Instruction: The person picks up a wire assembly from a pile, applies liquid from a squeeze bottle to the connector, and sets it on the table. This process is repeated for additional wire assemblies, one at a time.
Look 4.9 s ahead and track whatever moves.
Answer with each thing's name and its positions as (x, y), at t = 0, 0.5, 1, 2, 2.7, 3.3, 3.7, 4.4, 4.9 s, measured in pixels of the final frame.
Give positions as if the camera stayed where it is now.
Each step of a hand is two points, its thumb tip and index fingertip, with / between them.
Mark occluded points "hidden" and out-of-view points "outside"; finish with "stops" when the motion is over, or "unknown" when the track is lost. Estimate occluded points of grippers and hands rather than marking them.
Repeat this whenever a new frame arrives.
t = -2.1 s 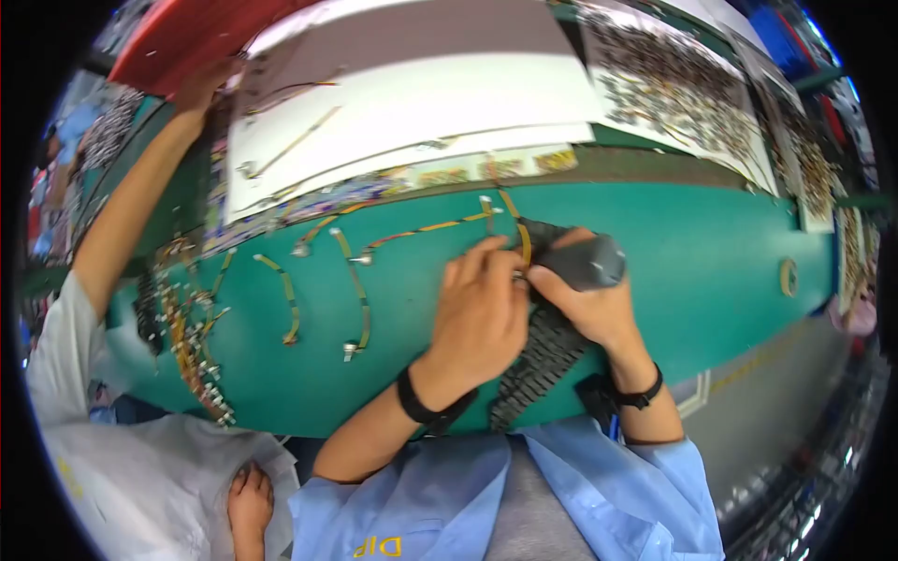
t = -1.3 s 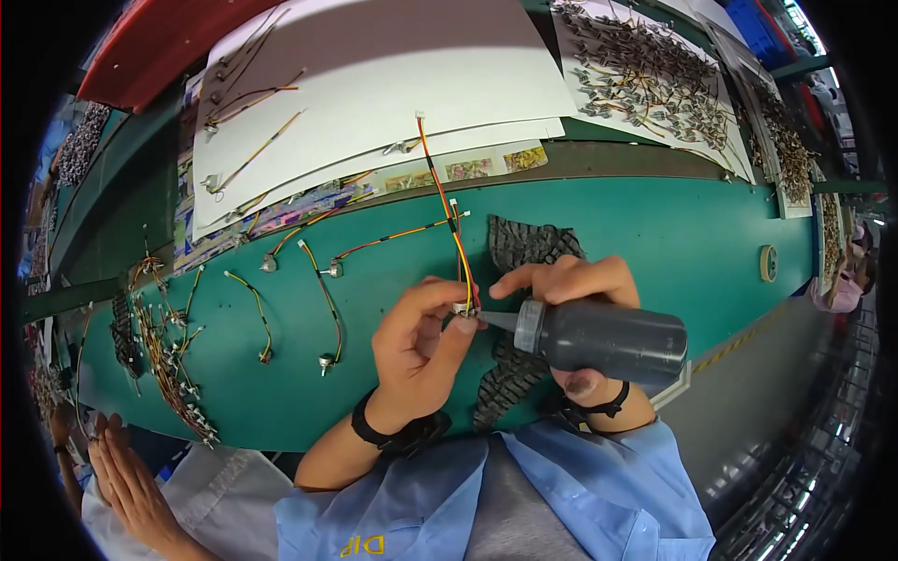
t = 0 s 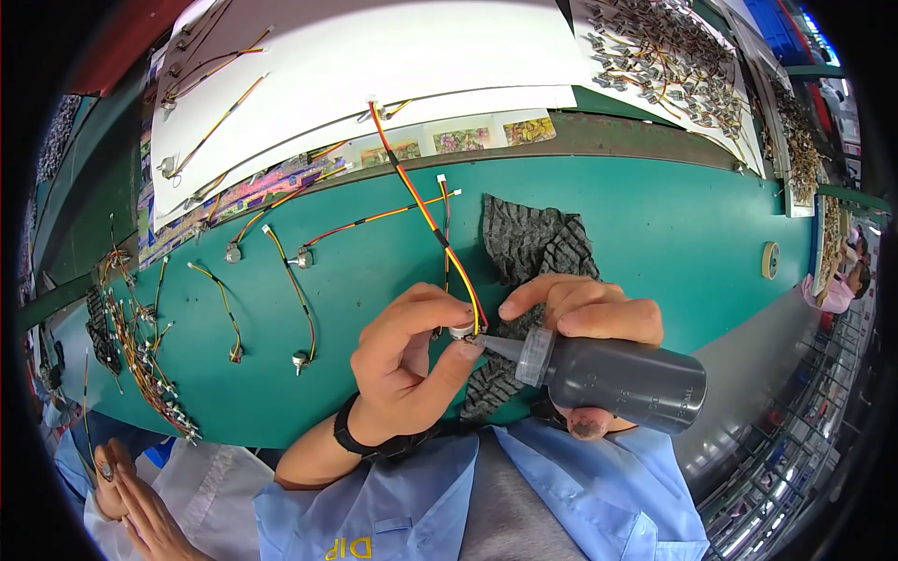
dark squeeze bottle: (612, 377) (616, 376) (612, 375) (618, 363) (651, 391) (613, 456) (623, 448) (657, 346) (657, 335)
wire assembly with potentiometer: (432, 224) (435, 230) (436, 234) (442, 229) (480, 302) (446, 388) (419, 404) (106, 115) (191, 85)
left hand: (471, 347)/(467, 312) (468, 349)/(464, 314) (466, 350)/(461, 316) (462, 349)/(460, 314) (451, 394)/(473, 345) (452, 432)/(460, 371) (444, 436)/(462, 394) (178, 158)/(186, 129) (163, 132)/(170, 109)
right hand: (556, 450)/(576, 323) (558, 448)/(580, 321) (555, 443)/(576, 322) (553, 425)/(580, 302) (657, 483)/(641, 320) (578, 547)/(605, 393) (596, 530)/(617, 388) (654, 381)/(634, 289) (656, 366)/(633, 281)

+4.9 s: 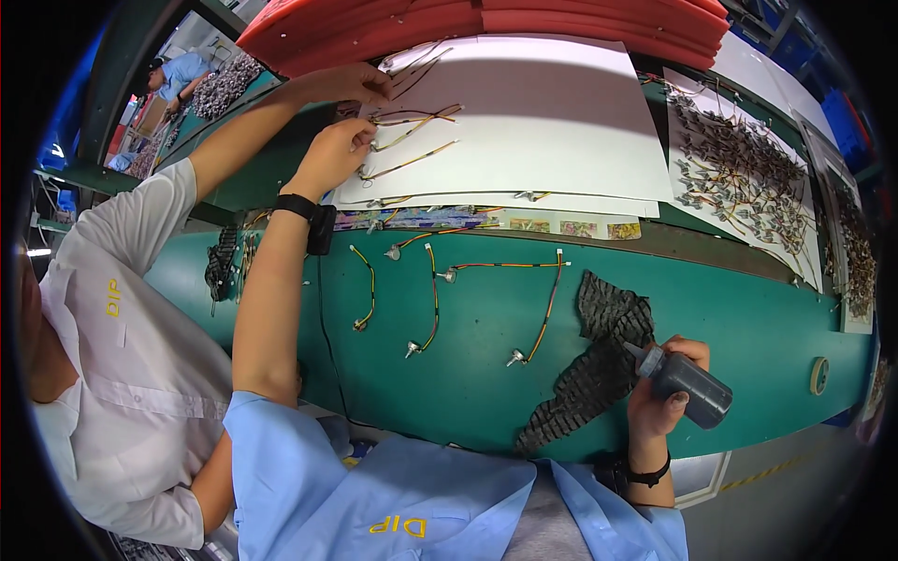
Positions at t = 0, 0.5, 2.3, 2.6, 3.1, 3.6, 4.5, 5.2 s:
dark squeeze bottle: (685, 384) (686, 381) (685, 354) (681, 354) (658, 367) (601, 361) (597, 416) (614, 392)
wire assembly with potentiometer: hidden hidden (271, 254) (277, 269) (392, 288) (449, 291) (527, 284) (489, 297)
left hand: (363, 144)/(372, 130) (298, 303)/(302, 288) (281, 282)/(278, 270) (298, 302)/(294, 286) (405, 352)/(406, 333) (506, 394)/(472, 389) (500, 396)/(471, 402) (486, 371)/(480, 364)
right hand: (678, 400)/(675, 347) (686, 395)/(680, 341) (687, 353)/(677, 320) (683, 352)/(674, 319) (675, 369)/(644, 327) (656, 358)/(580, 323) (587, 459)/(584, 357) (615, 431)/(603, 338)

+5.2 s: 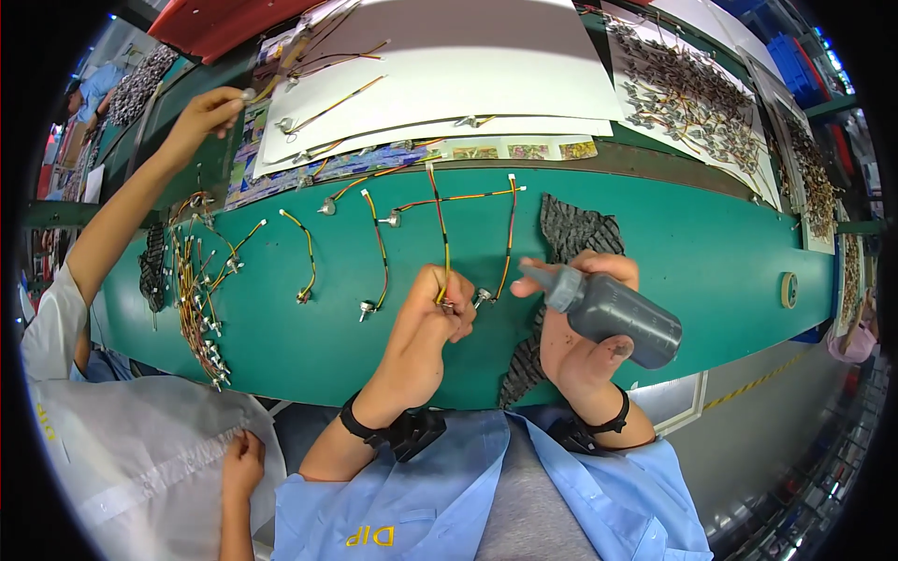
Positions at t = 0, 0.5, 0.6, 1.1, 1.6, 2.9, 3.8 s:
dark squeeze bottle: (615, 313) (611, 299) (631, 314) (630, 321) (631, 318) (633, 313) (641, 306)
wire assembly with potentiometer: (443, 233) (491, 232) (461, 231) (468, 212) (470, 214) (471, 215) (487, 212)
left hand: (455, 319)/(447, 312) (488, 319)/(499, 291) (487, 313)/(496, 285) (503, 297)/(508, 261) (502, 295)/(512, 263) (503, 302)/(508, 267) (503, 300)/(512, 258)
right hand: (631, 356)/(586, 257) (597, 343)/(580, 245) (600, 358)/(600, 256) (567, 388)/(603, 266) (572, 385)/(604, 268) (574, 375)/(605, 264) (589, 367)/(614, 259)

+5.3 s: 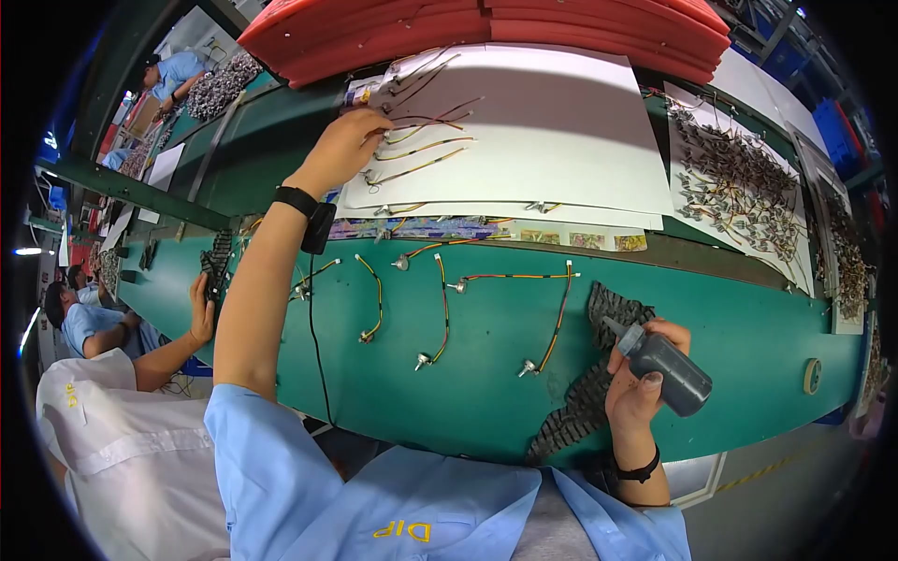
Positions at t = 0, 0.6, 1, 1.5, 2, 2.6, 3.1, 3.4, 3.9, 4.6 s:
dark squeeze bottle: (665, 367) (667, 362) (675, 361) (675, 341) (671, 358) (627, 414) (616, 413) (614, 423) (651, 419) (658, 451)
wire assembly with potentiometer: hidden hidden hidden hidden (307, 361) (595, 355) (591, 352) (593, 357) (580, 356) (567, 392)
left hand: (378, 136)/(388, 125) (370, 131)/(372, 125) (257, 279)/(264, 266) (319, 350)/(312, 341) (332, 398)/(324, 383) (566, 403)/(577, 399) (570, 405)/(579, 398) (570, 410)/(579, 397) (558, 419)/(569, 408) (543, 435)/(548, 419)
right hand: (659, 383)/(656, 321) (662, 376)/(654, 319) (683, 371)/(661, 317) (680, 341)/(663, 303) (671, 355)/(665, 324) (594, 419)/(627, 383) (584, 419)/(613, 388) (583, 430)/(608, 397) (629, 434)/(644, 390) (646, 459)/(658, 404)

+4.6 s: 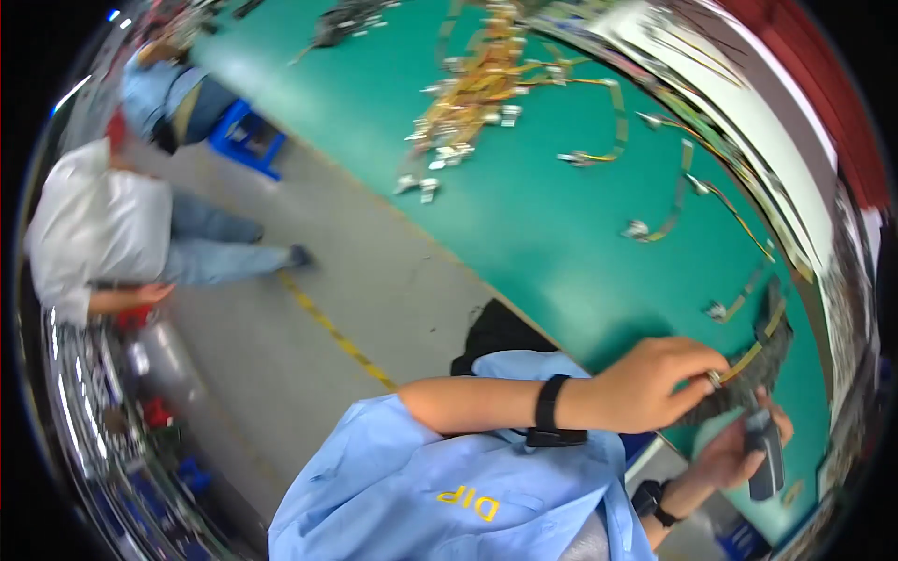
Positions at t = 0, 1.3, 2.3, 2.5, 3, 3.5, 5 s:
dark squeeze bottle: (762, 449) (737, 446) (736, 447) (736, 447) (739, 446) (747, 443) (741, 461)
wire assembly with potentiometer: (759, 344) (686, 312) (679, 305) (681, 305) (686, 297) (689, 301) (715, 313)
left hand: (703, 384)/(719, 366) (671, 379)/(695, 361) (669, 386)/(686, 363) (671, 385)/(686, 361) (668, 381)/(686, 355) (672, 376)/(690, 352) (695, 393)/(717, 369)
right hand: (759, 451)/(772, 405) (691, 485)/(746, 414) (689, 478)/(746, 411) (688, 475)/(744, 410) (693, 470)/(747, 407) (697, 458)/(759, 407) (691, 503)/(751, 425)

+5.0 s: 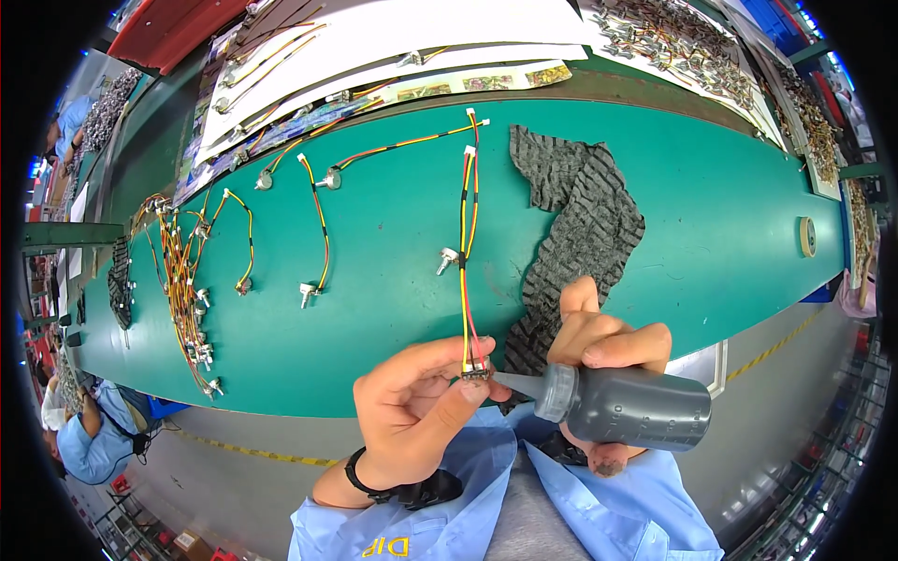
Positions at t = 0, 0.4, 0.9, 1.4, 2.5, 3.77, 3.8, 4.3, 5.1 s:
dark squeeze bottle: (624, 405) (622, 402) (629, 398) (653, 377) (659, 328) (668, 317) (666, 319) (662, 319) (663, 306)
wire assembly with potentiometer: (463, 261) (466, 263) (473, 265) (463, 249) outside (259, 28) stops
wire assembly with potentiometer: (251, 236) (251, 236) (251, 236) (251, 236) (251, 236) (251, 236) (251, 236) (224, 265) (228, 263)
left hand: (475, 383)/(482, 337) (476, 384)/(484, 339) (476, 384)/(486, 342) (453, 374)/(458, 327) (208, 41)/(214, 25) (195, 319)/(194, 304) (209, 315)/(206, 298) (249, 313)/(239, 300) (210, 370)/(198, 367)
right hand: (575, 494)/(599, 356) (573, 490)/(593, 352) (581, 491)/(618, 342) (629, 458)/(644, 315) (638, 349)/(630, 276) (674, 340)/(650, 259) (670, 338)/(644, 259) (660, 338)/(637, 259) (660, 318)/(639, 250)

